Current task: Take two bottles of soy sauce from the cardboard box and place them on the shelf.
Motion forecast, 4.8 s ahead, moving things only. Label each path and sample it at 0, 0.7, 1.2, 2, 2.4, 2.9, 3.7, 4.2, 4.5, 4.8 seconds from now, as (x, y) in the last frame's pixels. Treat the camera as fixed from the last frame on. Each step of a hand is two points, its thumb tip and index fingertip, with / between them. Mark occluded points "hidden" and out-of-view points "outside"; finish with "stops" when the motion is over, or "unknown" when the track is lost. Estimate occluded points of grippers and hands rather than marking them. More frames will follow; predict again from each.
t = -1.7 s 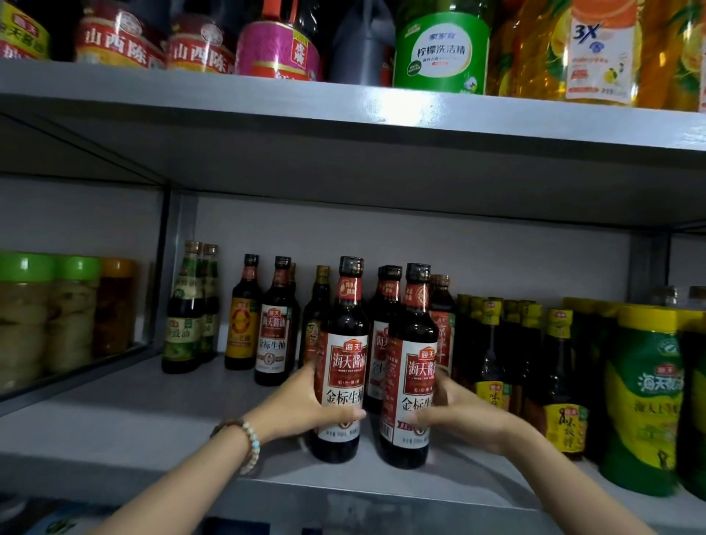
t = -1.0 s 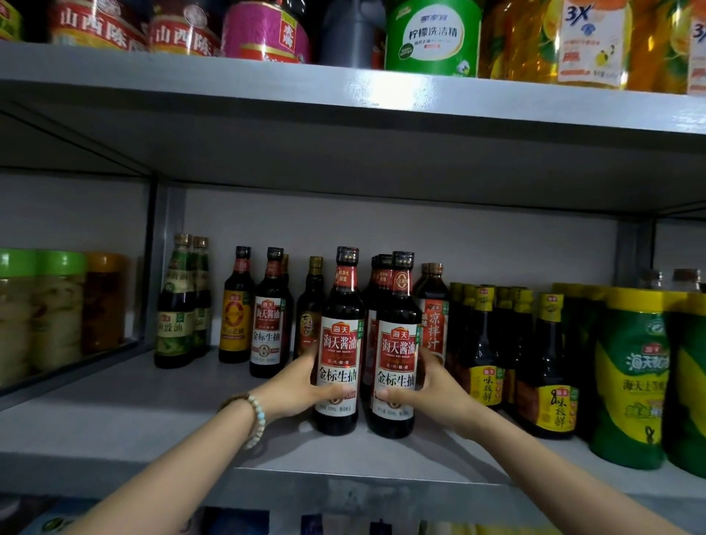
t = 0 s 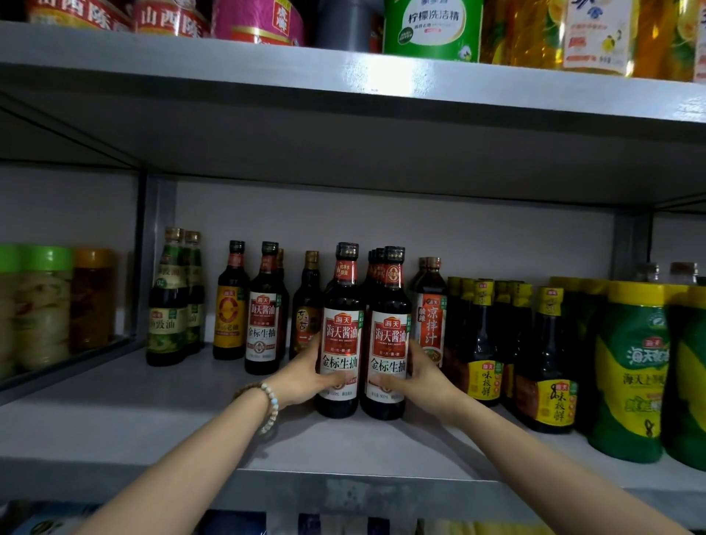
left hand: (359, 373)/(338, 321) (357, 374)/(336, 324) (381, 331)/(359, 287) outside outside outside outside outside outside outside
right hand: (372, 378)/(386, 338) (372, 381)/(384, 343) (447, 359)/(467, 319) outside unknown

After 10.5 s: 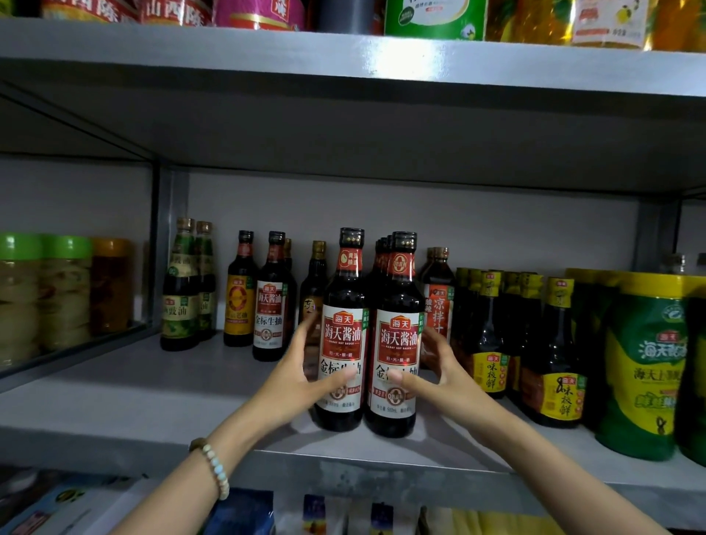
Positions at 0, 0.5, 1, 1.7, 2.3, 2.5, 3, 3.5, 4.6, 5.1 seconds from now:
left hand: (361, 372)/(320, 305) (448, 317)/(437, 274) outside outside outside outside outside outside outside outside
right hand: (390, 374)/(417, 320) (527, 377)/(533, 321) outside outside outside outside outside outside unknown

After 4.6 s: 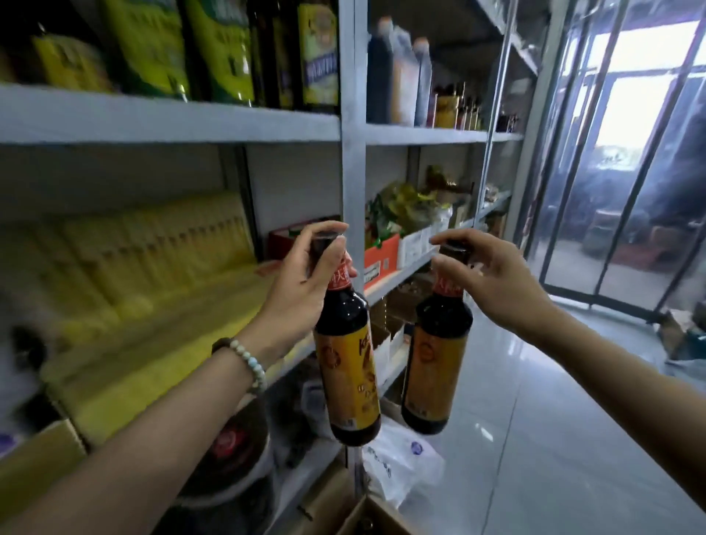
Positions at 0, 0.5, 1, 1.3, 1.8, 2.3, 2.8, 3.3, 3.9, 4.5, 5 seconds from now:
soy sauce bottle with yellow label: (344, 347) outside hidden hidden hidden hidden hidden hidden hidden hidden hidden
soy sauce bottle with yellow label: (437, 342) outside hidden hidden hidden hidden hidden hidden hidden hidden hidden
right hand: (432, 256)/(427, 240) outside unknown

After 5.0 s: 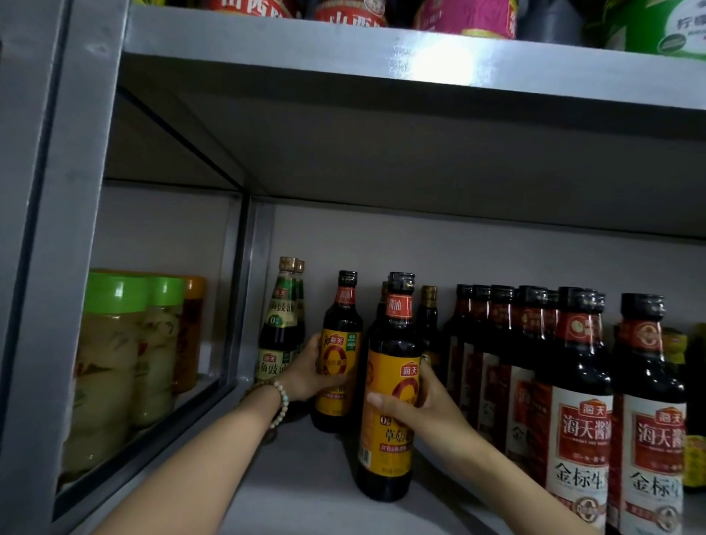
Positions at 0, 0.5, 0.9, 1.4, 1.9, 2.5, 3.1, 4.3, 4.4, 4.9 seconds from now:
soy sauce bottle with yellow label: (390, 389) (390, 387) (347, 376) (339, 370) (340, 367) stops
left hand: (348, 381)/(333, 335) (359, 328)/(330, 310) (355, 383)/(344, 341) (345, 373)/(333, 332) (345, 371)/(337, 331) (333, 338)/(309, 303) outside unknown
right hand: (368, 400)/(387, 351) (387, 451)/(383, 377) (335, 437)/(347, 375) (324, 422)/(341, 358) (329, 421)/(343, 360) (356, 393)/(382, 341) outside unknown

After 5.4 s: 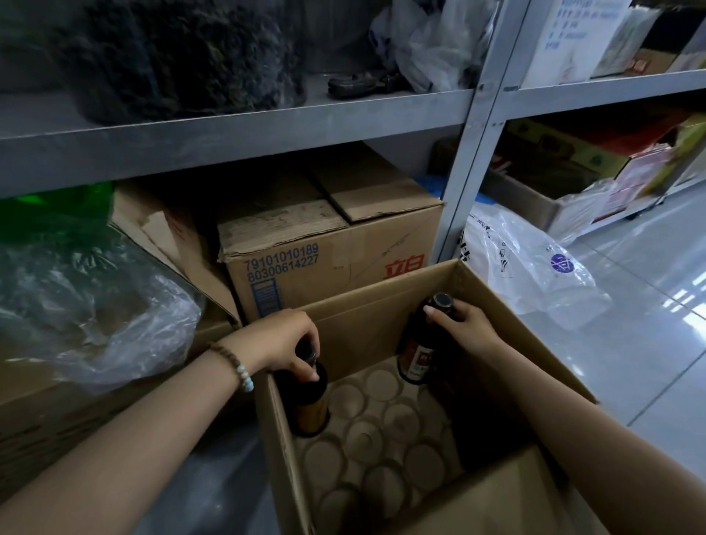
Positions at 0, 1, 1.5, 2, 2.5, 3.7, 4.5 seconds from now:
soy sauce bottle with red and white label: (422, 342) outside hidden hidden hidden hidden hidden
left hand: (321, 372)/(322, 350) outside unknown
right hand: (425, 310)/(424, 307) outside unknown

